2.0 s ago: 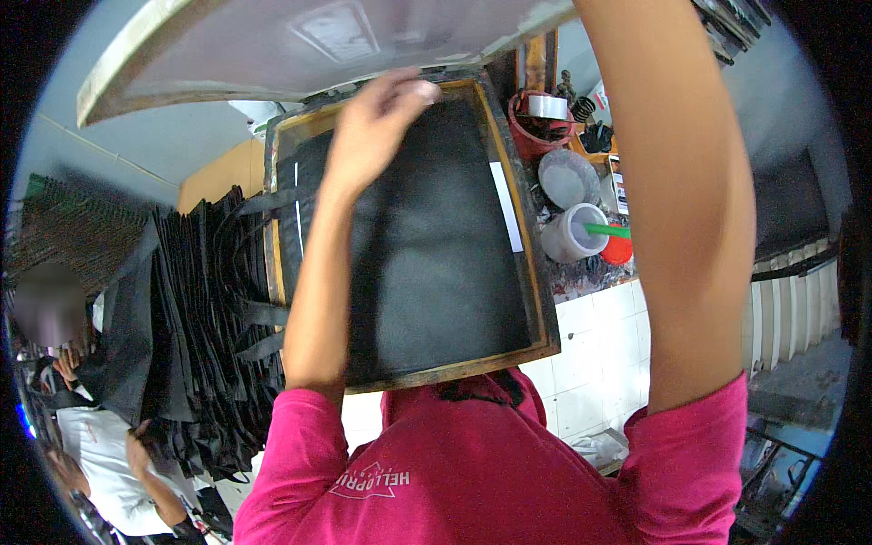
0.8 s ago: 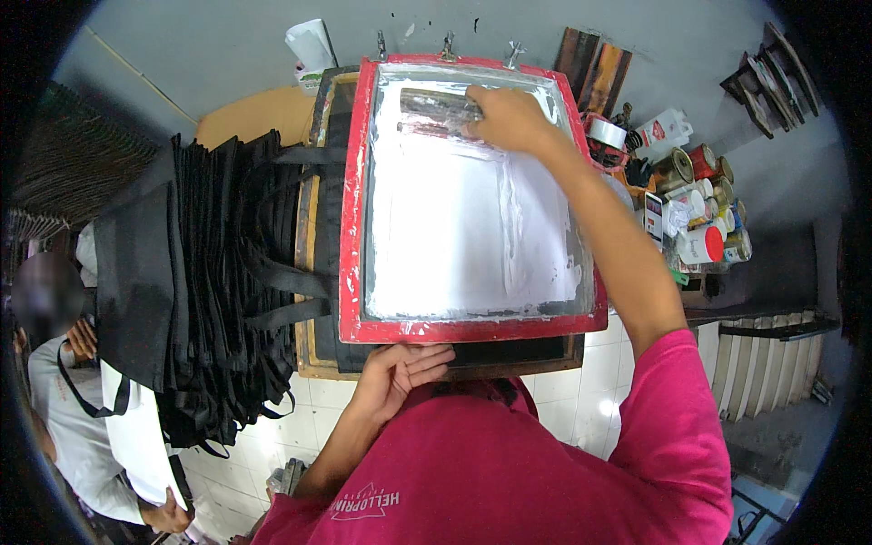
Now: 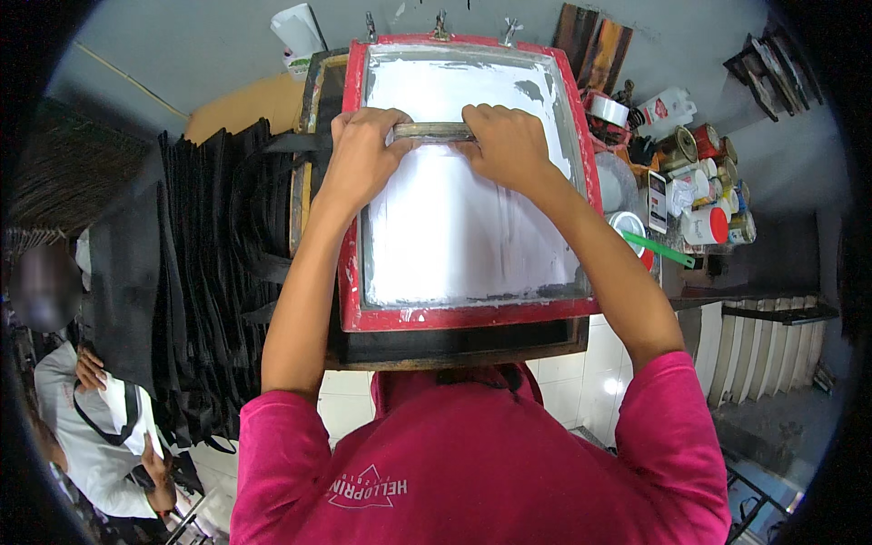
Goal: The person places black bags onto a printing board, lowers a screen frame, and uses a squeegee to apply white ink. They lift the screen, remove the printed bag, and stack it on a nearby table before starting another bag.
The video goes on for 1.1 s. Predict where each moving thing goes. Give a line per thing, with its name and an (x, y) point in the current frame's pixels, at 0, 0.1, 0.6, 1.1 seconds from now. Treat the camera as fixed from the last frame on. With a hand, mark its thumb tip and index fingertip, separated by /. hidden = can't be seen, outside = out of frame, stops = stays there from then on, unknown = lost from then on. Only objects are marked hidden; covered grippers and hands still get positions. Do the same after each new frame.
wooden squeegee: (436, 132) (438, 154) (439, 284) (449, 311)
left hand: (411, 144)/(404, 124) (413, 167)/(406, 147) (410, 302)/(408, 276) (408, 336)/(355, 286)
right hand: (465, 145)/(477, 129) (470, 168)/(479, 152) (476, 286)/(481, 273) (491, 315)/(487, 302)

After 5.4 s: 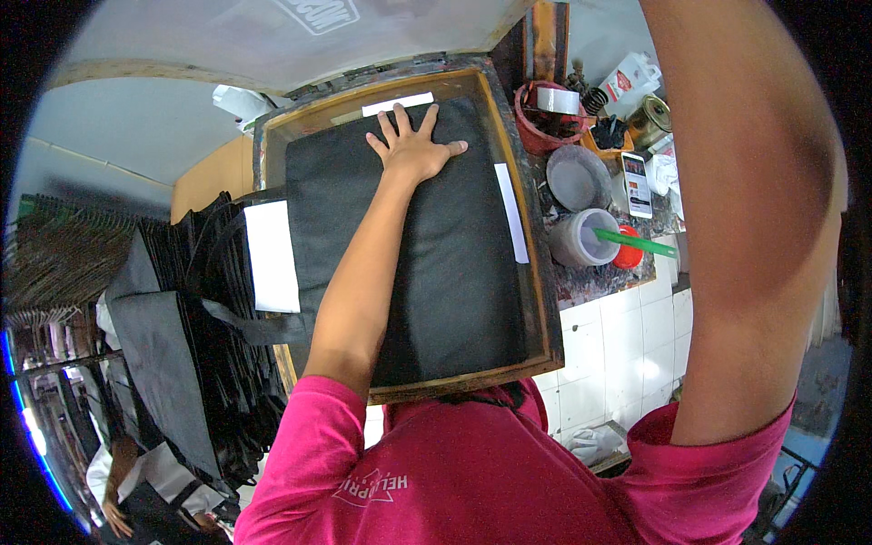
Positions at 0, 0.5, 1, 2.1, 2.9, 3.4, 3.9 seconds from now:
red screen printing frame: hidden hidden (292, 57) (414, 211) (407, 217) stops
wooden squeegee: hidden hidden hidden (363, 146) (358, 158) (373, 245) (391, 338)
black tote bag: (406, 245) (405, 248) (352, 397) stops
left hand: (469, 146)/(432, 107) (417, 193)/(364, 149) (386, 294)/(376, 237) (373, 375)/(387, 374) (337, 177)/(329, 159) (348, 264)/(340, 243) (371, 365)/(349, 329)

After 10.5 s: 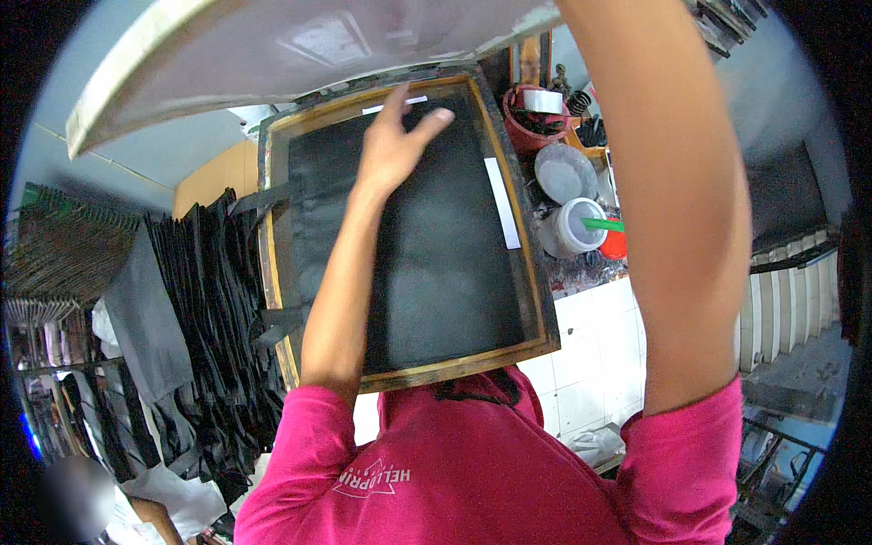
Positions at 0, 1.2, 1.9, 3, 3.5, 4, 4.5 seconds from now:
red screen printing frame: hidden (407, 207) (390, 209) (397, 214) (397, 214) (373, 191) (347, 23)
wooden squeegee: hidden (400, 307) (362, 127) (370, 232) (405, 320) (350, 266) hidden
left hand: (440, 121)/(398, 88) (380, 347)/(403, 358) (331, 333)/(354, 339) (352, 250)/(342, 232) (376, 353)/(350, 317) (316, 342)/(168, 326) (334, 313)/(302, 303)

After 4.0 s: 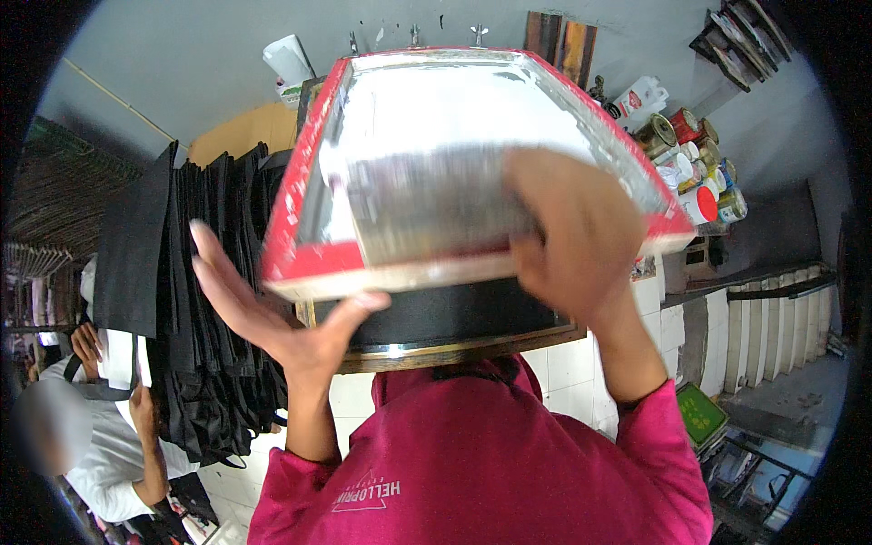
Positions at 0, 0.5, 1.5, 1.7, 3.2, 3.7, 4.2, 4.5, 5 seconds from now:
red screen printing frame: (456, 150) outside outside outside hidden hidden outside (484, 163) (464, 180)
wooden squeegee: (456, 204) hidden hidden hidden hidden hidden hidden (479, 192) (453, 274)
black tote bag: (450, 313) (442, 210) (154, 331) (156, 321) hidden hidden hidden hidden hidden
black tote bag: (134, 252) (134, 252) (134, 252) (134, 252) (462, 214) (455, 214) (469, 324) stops
left hand: (381, 292)/(203, 251) (365, 281)/(330, 268) (124, 411)/(108, 407) (146, 322)/(117, 315) (524, 154)/(481, 102) (530, 154)/(479, 98) (513, 68)/(491, 56) (415, 308)/(431, 309) (429, 325)/(440, 323)

